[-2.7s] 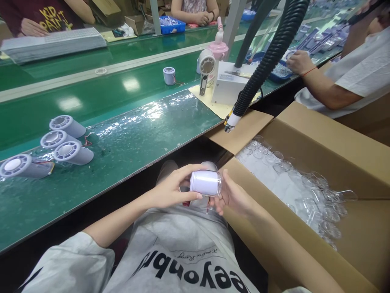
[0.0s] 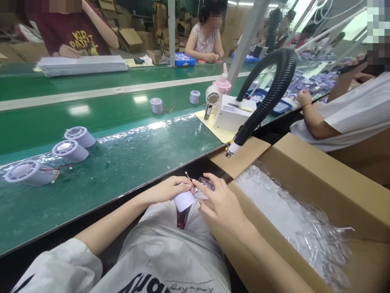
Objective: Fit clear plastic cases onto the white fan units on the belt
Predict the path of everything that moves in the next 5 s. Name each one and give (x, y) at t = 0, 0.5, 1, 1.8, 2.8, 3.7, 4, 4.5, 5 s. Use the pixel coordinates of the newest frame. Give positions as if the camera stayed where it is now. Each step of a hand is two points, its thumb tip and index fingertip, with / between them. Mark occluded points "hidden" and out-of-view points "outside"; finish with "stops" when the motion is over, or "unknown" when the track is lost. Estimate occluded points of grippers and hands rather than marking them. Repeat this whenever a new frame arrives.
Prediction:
white cylindrical fan unit: (184, 199) (186, 195) (191, 193) (196, 198) (208, 199) (229, 164) (226, 182) (221, 203) (210, 211)
clear plastic case: (204, 188) (206, 196) (204, 198) (203, 200) (214, 199) (228, 172) (231, 187) (229, 206) (220, 214)
left hand: (195, 187)/(194, 197) (195, 189)/(196, 193) (200, 205)/(198, 189) (197, 206)/(201, 184) (200, 214)/(207, 181) (224, 159)/(224, 155) (218, 190)/(216, 169) (212, 219)/(213, 188) (204, 204)/(198, 208)
right hand: (204, 200)/(191, 183) (202, 206)/(199, 196) (198, 201)/(200, 205) (201, 213)/(200, 195) (214, 208)/(213, 193) (230, 171)/(229, 166) (234, 188)/(231, 179) (236, 211)/(231, 191) (226, 222)/(224, 199)

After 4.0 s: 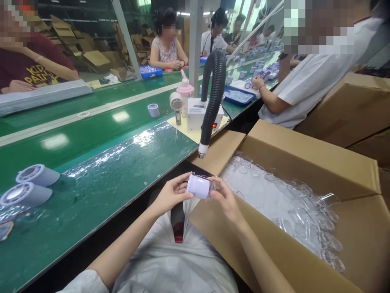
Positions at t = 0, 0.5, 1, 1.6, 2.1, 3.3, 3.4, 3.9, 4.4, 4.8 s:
white cylindrical fan unit: (198, 186) (191, 212) (181, 224) (178, 227) (177, 233) (169, 236) (169, 236) (169, 240) (169, 245) (164, 249)
clear plastic case: (208, 189) (201, 212) (194, 223) (190, 226) (190, 230) (181, 235) (180, 235) (181, 238) (182, 244) (177, 246)
left hand: (195, 196)/(193, 174) (187, 231)/(184, 197) (175, 218)/(171, 223) (170, 228)/(170, 220) (161, 222)/(171, 220) (166, 242)/(162, 228) (165, 238)/(161, 227) (157, 238)/(163, 226) (165, 265)/(163, 232) (160, 237)/(159, 246)
right hand: (210, 190)/(208, 180) (207, 215)/(203, 195) (200, 231)/(197, 205) (197, 235)/(194, 208) (197, 238)/(193, 211) (185, 238)/(182, 217) (185, 238)/(182, 218) (186, 240)/(183, 222) (188, 252)/(184, 224) (182, 261)/(180, 230)

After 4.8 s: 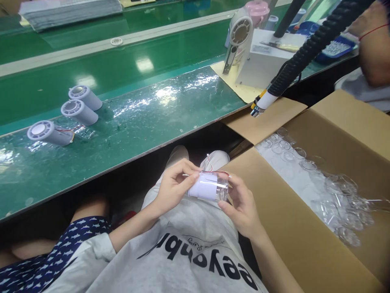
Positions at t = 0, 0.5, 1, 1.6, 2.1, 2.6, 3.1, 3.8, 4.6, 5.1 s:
white cylindrical fan unit: (203, 186) (212, 185) (211, 183) (210, 185) stops
left hand: (201, 174)/(198, 181) (209, 207)/(215, 170) (208, 196)/(215, 168) (210, 196)/(211, 175) (209, 196)/(212, 177) (208, 197)/(210, 176) (208, 199)/(209, 177) (207, 199)/(209, 176) (208, 200)/(209, 178) (205, 212)/(207, 172)
right hand: (217, 199)/(219, 176) (222, 189)/(224, 168) (216, 189)/(215, 168) (206, 188)/(205, 172) (207, 189)/(205, 175) (205, 188)/(204, 175) (205, 189)/(202, 176) (204, 187)/(202, 176) (205, 187)/(202, 177) (208, 196)/(206, 175)

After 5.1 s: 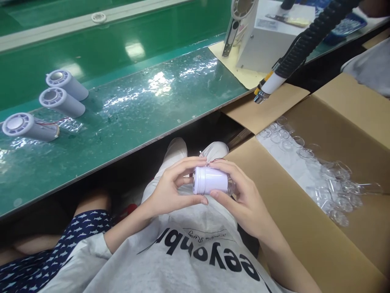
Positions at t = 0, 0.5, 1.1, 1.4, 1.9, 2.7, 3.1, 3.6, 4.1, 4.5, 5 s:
white cylindrical fan unit: (210, 181) (211, 186) (212, 190) (211, 190) (211, 189) (213, 189) (215, 184) (218, 180) (220, 188) (216, 190) (220, 174)
clear plastic case: (219, 182) (219, 187) (221, 190) (221, 191) (220, 188) (222, 189) (222, 186) (226, 182) (228, 189) (224, 191) (229, 177)
left hand: (207, 205)/(209, 164) (209, 209)/(212, 169) (213, 213)/(215, 174) (211, 211)/(215, 173) (210, 209)/(214, 174) (208, 217)/(212, 173) (206, 217)/(213, 162) (211, 203)/(218, 159) (212, 216)/(227, 167) (210, 217)/(228, 170) (213, 197)/(221, 148)
right hand: (210, 189)/(207, 168) (208, 199)/(203, 188) (212, 191)/(205, 198) (214, 198)/(203, 200) (211, 198)/(201, 185) (220, 204)/(221, 167) (220, 205)/(227, 178) (225, 197)/(231, 175) (226, 210)/(232, 176) (226, 208)/(228, 175) (238, 187)/(227, 166)

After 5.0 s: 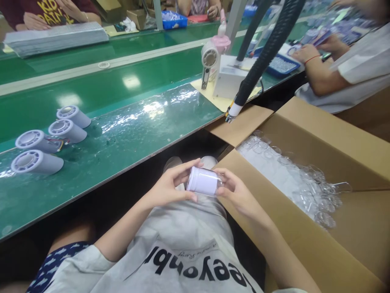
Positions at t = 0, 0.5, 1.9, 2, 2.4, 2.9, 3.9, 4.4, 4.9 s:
white cylindrical fan unit: (202, 181) (225, 132) (212, 176) (212, 177) (211, 180) (211, 183) (212, 185) (217, 189) (204, 179)
clear plastic case: (210, 183) (227, 137) (219, 178) (219, 178) (218, 181) (217, 184) (215, 186) (219, 190) (206, 180)
left hand: (198, 202)/(201, 160) (229, 128)/(230, 122) (207, 199)/(221, 156) (206, 200)/(221, 157) (205, 202)/(220, 159) (206, 201)/(220, 169) (205, 201)/(216, 161) (208, 208)/(221, 165) (210, 183)/(211, 169)
right hand: (215, 190)/(210, 175) (234, 135)/(225, 134) (224, 189)/(222, 166) (227, 187)/(222, 166) (229, 177)/(219, 173) (232, 165)/(213, 182) (218, 199)/(218, 175) (224, 196)/(230, 177) (211, 198)/(209, 167)

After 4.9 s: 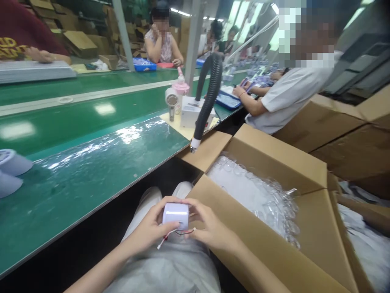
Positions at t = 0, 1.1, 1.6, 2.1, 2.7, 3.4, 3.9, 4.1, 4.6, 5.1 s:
white cylindrical fan unit: (175, 216) (63, 111) (66, 121) stops
white cylindrical fan unit: (13, 162) (13, 162) (13, 162) (126, 164) (173, 203) (175, 209) (174, 213) (174, 214) (174, 215) (176, 217)
clear plastic case: (177, 216) (64, 113) (68, 123) stops
clear plastic case: hidden hidden hidden hidden (187, 203) (184, 210) (184, 213) (184, 213) (183, 214) (184, 217)
left hand: (180, 221)/(182, 203) (77, 111)/(69, 103) (34, 142)/(10, 150) (126, 160)/(133, 158) (183, 214)/(182, 193) (176, 227)/(181, 191) (174, 237)/(182, 194) (174, 238)/(182, 194) (172, 241)/(181, 197) (173, 241)/(181, 202)

